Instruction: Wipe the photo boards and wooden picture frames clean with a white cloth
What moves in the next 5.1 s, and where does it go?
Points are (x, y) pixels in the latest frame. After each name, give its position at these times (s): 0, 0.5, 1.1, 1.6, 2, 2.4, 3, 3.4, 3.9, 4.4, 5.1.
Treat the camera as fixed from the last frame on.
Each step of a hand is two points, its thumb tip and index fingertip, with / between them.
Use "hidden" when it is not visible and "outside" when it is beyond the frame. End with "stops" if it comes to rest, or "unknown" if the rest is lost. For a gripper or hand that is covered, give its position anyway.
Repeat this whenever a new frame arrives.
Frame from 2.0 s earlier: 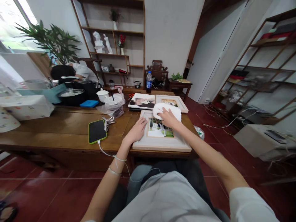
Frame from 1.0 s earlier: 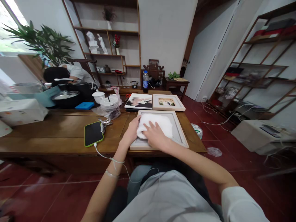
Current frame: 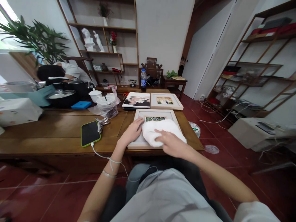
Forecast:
white fluffy cloth: (163, 133) (147, 112) (172, 111) (171, 111) (175, 134) (171, 120) (171, 132) (166, 118) (166, 119) (163, 127) (163, 135)
right hand: (166, 143)/(155, 142) (149, 119)/(143, 120) (179, 117)/(173, 116) (170, 118)/(166, 116) (169, 145)/(165, 142) (166, 129)/(161, 124) (165, 143)/(159, 139) (162, 128)/(157, 122) (162, 128)/(157, 125) (160, 139)/(153, 133) (159, 145)/(153, 144)

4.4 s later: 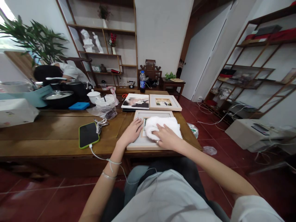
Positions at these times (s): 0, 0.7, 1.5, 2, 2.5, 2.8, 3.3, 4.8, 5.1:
white fluffy cloth: (162, 128) (162, 136) (161, 119) (159, 139) (162, 115) (155, 126) (162, 135) (171, 115) (170, 122)
left hand: (142, 127)/(144, 122) (142, 127)/(144, 122) (142, 127)/(144, 122) (141, 127)/(144, 122) (142, 126)/(144, 122) (142, 122)/(143, 116) (145, 125)/(146, 123) stops
right hand: (159, 140)/(152, 134) (158, 146)/(152, 146) (158, 128)/(151, 126) (154, 152)/(148, 149) (158, 125)/(151, 120) (151, 136)/(144, 135) (167, 143)/(158, 147) (167, 124)/(161, 119) (166, 131)/(159, 129)

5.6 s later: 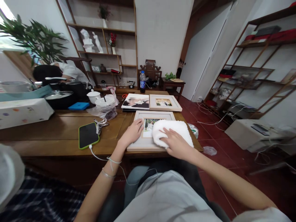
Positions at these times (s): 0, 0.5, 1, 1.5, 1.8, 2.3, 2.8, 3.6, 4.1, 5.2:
white fluffy cloth: (172, 133) (165, 116) (164, 140) (163, 113) (164, 122) (163, 134) (163, 114) (164, 120) (162, 120) (160, 122)
right hand: (168, 147)/(159, 140) (163, 125)/(156, 122) (166, 157)/(153, 151) (164, 123)/(154, 119) (163, 130)/(155, 130) (165, 145)/(155, 144) (163, 123)/(154, 121) (164, 128)/(154, 127) (160, 128)/(153, 128) (157, 130)/(151, 130)

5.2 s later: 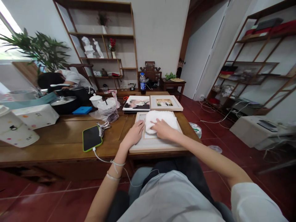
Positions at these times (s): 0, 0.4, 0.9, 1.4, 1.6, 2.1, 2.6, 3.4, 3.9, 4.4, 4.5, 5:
white fluffy cloth: (161, 122) (161, 142) (159, 111) (161, 116) (175, 116) (170, 124) (154, 138) (180, 105) (171, 117) (174, 136) (173, 130) (169, 115)
right hand: (158, 131)/(152, 130) (158, 155)/(151, 155) (158, 119)/(150, 116) (163, 123)/(157, 125) (175, 122)/(170, 123) (165, 134)/(161, 134) (146, 151)/(144, 149) (179, 116)/(171, 113) (170, 122)/(164, 121) (169, 147)/(164, 144) (168, 141)/(162, 137) (166, 123)/(159, 121)

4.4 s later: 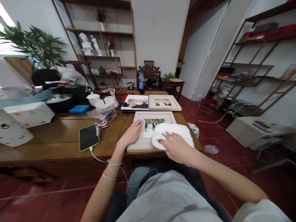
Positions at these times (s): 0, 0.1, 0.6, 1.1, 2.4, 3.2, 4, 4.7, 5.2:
white fluffy cloth: (172, 136) (171, 130) (167, 115) (170, 137) (164, 138) (163, 127) (163, 113) (161, 140) (163, 110)
right hand: (167, 147)/(162, 144) (166, 141)/(160, 137) (164, 123)/(158, 121) (166, 150)/(159, 147) (162, 153)/(152, 148) (161, 136)/(154, 136) (165, 122)/(155, 120) (159, 153)/(150, 152) (161, 119)/(155, 117)

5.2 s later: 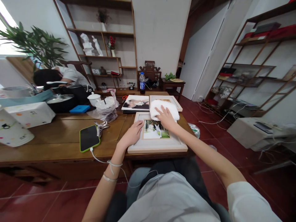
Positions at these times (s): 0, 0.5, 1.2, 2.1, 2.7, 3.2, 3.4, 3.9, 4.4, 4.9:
white fluffy cloth: (164, 110) (164, 136) (162, 114) (166, 129) (171, 116) (174, 140) (171, 131) (168, 120) (162, 139) (163, 114)
right hand: (162, 120)/(155, 118) (159, 147)/(155, 147) (160, 123)/(153, 120) (166, 137)/(160, 139) (168, 124)/(164, 123) (167, 153)/(165, 153) (168, 143)/(159, 139) (165, 130)/(157, 127) (162, 154)/(150, 150) (165, 123)/(155, 120)

